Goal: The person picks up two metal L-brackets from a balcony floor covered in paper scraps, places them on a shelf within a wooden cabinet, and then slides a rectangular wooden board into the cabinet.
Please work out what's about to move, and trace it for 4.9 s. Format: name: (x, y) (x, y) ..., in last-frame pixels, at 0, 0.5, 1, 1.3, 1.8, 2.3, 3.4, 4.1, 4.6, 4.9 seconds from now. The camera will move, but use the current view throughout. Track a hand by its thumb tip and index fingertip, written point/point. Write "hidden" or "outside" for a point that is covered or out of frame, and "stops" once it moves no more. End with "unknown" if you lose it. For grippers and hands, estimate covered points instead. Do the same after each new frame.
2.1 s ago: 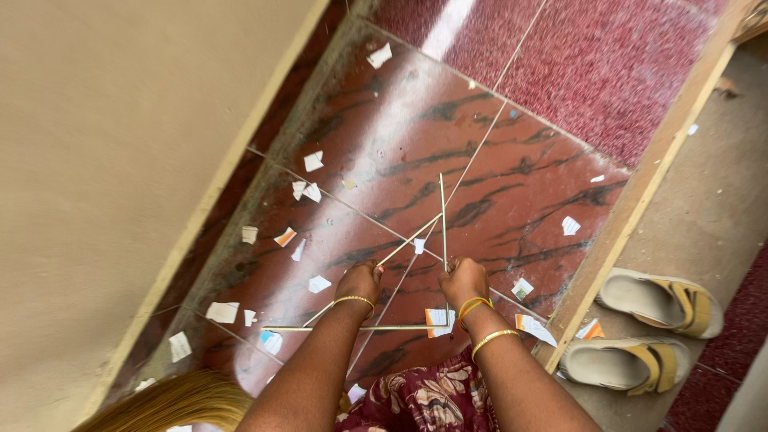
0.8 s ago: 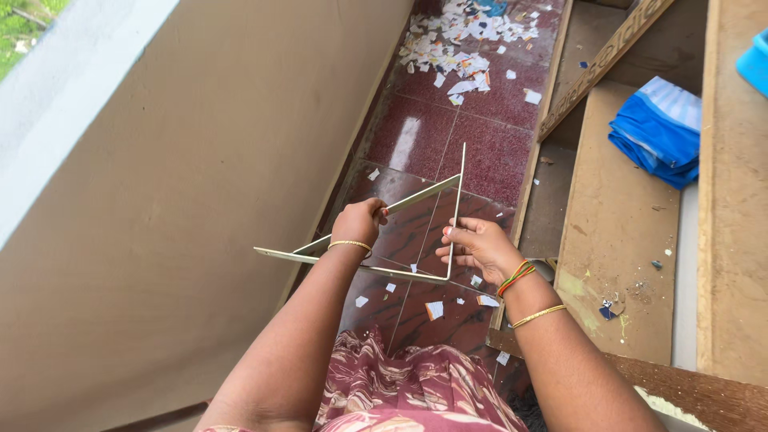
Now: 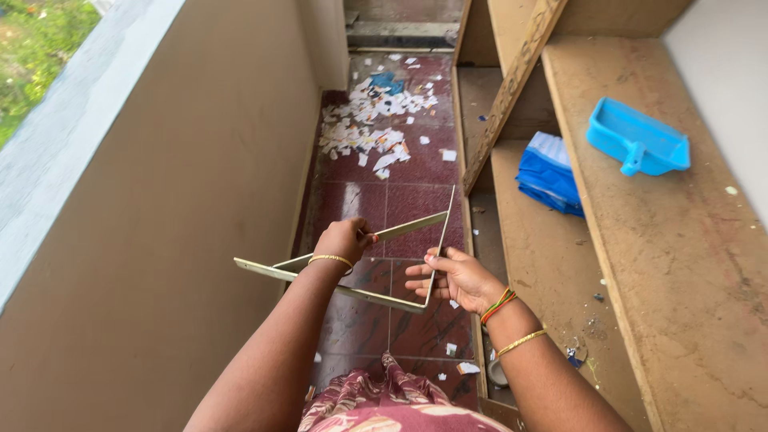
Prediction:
triangular metal shelf bracket: (384, 258) (417, 192) (426, 162) (460, 164) (503, 147) (509, 117) (581, 180) (605, 213) (603, 170) (613, 133)
blue plastic dustpan: (637, 137) (637, 137) (637, 137) (637, 137) (637, 137) (637, 131) outside outside stops
left hand: (376, 237)/(369, 239) (417, 169)/(418, 175) (439, 144)/(438, 150) (475, 144)/(472, 153) (514, 126)/(510, 135) (532, 99)/(528, 107) (615, 170)/(607, 178) (641, 203)/(631, 210) (641, 161)/(632, 170) (646, 129)/(641, 133)
right hand: (431, 256)/(428, 257) (467, 199)/(461, 203) (469, 184)/(462, 191) (508, 193)/(493, 204) (583, 194)/(566, 199) (646, 201)/(640, 204) (756, 426)/(747, 428) (709, 329)/(671, 323) (625, 206)/(615, 220) (626, 173)/(617, 178)

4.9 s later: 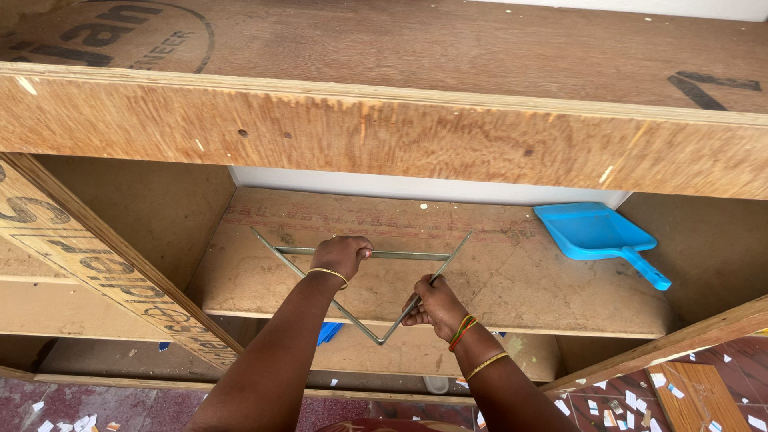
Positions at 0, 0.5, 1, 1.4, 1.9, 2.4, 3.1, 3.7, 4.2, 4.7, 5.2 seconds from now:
triangular metal shelf bracket: (368, 281) (338, 271) (337, 272) (338, 272) (326, 252) (331, 234) (337, 237) (330, 221) stops
left hand: (370, 252)/(367, 254) (302, 262)/(291, 241) (299, 269)/(273, 261) (298, 270)/(287, 286) (288, 244)/(275, 248) (293, 232)/(287, 238) (298, 230)/(288, 248) (325, 232)/(318, 234) (390, 264)/(385, 269) (492, 329)/(483, 333) outside
right hand: (417, 284)/(418, 291) (377, 272)/(382, 278) (375, 280)/(383, 297) (376, 284)/(379, 300) (362, 262)/(362, 275) (362, 238)/(360, 254) (361, 239)/(360, 244) (371, 253)/(368, 259) (446, 300)/(434, 311) (552, 394)/(533, 401) outside

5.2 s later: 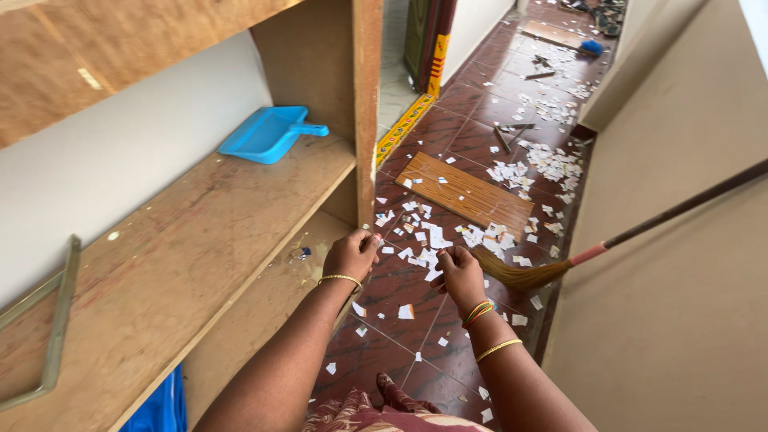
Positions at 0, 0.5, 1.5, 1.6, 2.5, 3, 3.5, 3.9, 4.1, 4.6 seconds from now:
left hand: (380, 237)/(376, 248) (457, 218)/(452, 223) (514, 163)/(507, 171) (516, 158)/(508, 165) (514, 144)/(506, 133) (512, 84)/(502, 96) (511, 76)/(497, 90) (524, 57)/(512, 69) (535, 59)/(525, 66) (576, 70)/(568, 74)
right hand: (441, 251)/(438, 257) (515, 249)/(511, 253) (550, 209)/(544, 214) (551, 203)/(545, 208) (565, 154)/(564, 156) (549, 109)/(556, 110) (545, 105)/(547, 109) (555, 89)/(557, 93) (570, 88)/(571, 90) (613, 111)/(612, 112)

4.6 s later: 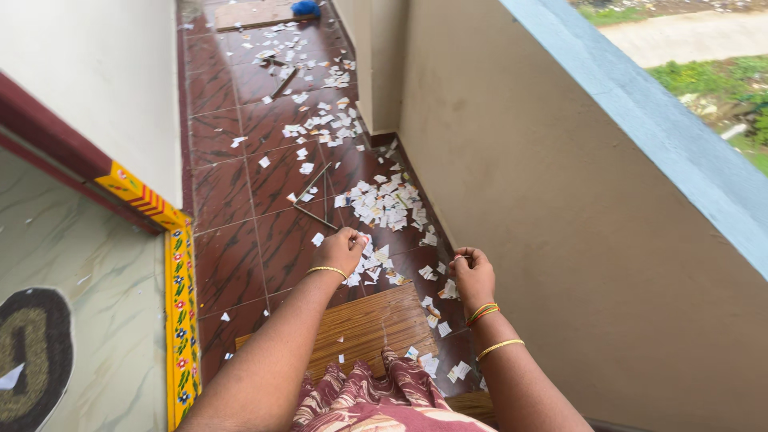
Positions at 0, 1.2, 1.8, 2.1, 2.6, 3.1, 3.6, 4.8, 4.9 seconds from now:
left hand: (368, 238)/(359, 242) (297, 293)/(294, 295) (259, 317)/(259, 318) (244, 321)/(244, 327) (219, 316)/(222, 321) (228, 295)/(231, 300) (228, 235)/(232, 239) (166, 152)/(172, 159) (179, 135)/(182, 145)
right hand: (459, 256)/(457, 252) (391, 345)/(394, 337) (366, 375)/(371, 366) (359, 364)/(362, 356) (346, 347)/(347, 339) (352, 324)/(354, 322) (337, 280)/(339, 281) (249, 195)/(250, 200) (260, 178)/(261, 184)

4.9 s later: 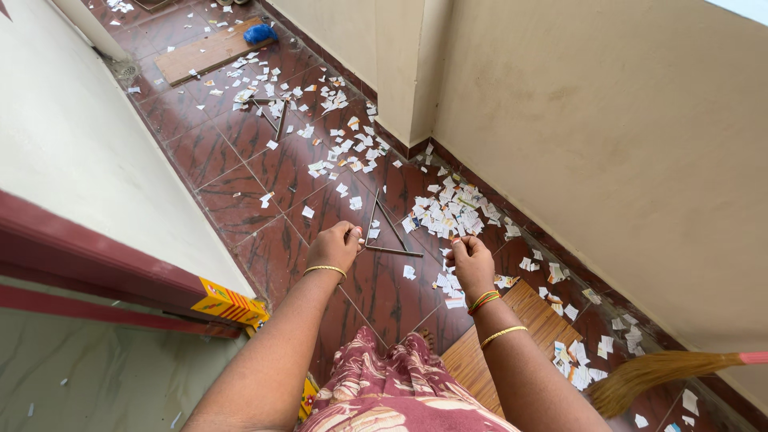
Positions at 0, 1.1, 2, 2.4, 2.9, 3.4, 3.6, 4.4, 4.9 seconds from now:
rectangular wooden board: (510, 356) (510, 356) (510, 356) (510, 356) (510, 356) (510, 356) (510, 356) (492, 358) (492, 356)
left hand: (359, 226)/(357, 234) (488, 150)/(481, 155) (546, 206)/(538, 207) (562, 249)/(556, 248) (555, 275)/(559, 249) (522, 296)/(520, 284) (511, 303)/(510, 288) (494, 309)/(487, 298) (500, 309)/(489, 300)
right hand: (456, 239)/(453, 245) (558, 208)/(551, 211) (630, 344)/(622, 344) (633, 378)/(625, 375) (617, 372)/(613, 370) (598, 395)/(595, 398) (576, 397)/(579, 402) (528, 380)/(538, 390) (532, 375)/(542, 388)

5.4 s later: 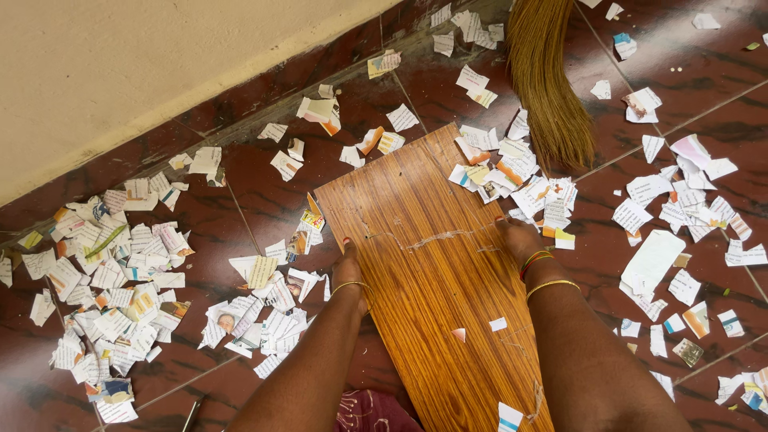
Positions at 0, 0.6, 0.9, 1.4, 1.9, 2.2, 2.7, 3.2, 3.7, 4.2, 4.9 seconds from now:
rectangular wooden board: (440, 296) (442, 293) (454, 296) (497, 308) (602, 240) (607, 245) (652, 263) outside hidden hidden hidden
left hand: (346, 237)/(360, 248) (338, 232)/(358, 248) (334, 240)/(365, 252) (311, 252)/(326, 251) (194, 66)/(272, 94) (192, 45)/(263, 41) unknown
right hand: (498, 219)/(506, 221) (501, 211)/(507, 220) (524, 205)/(526, 220) (689, 220)/(652, 227) outside outside outside unknown

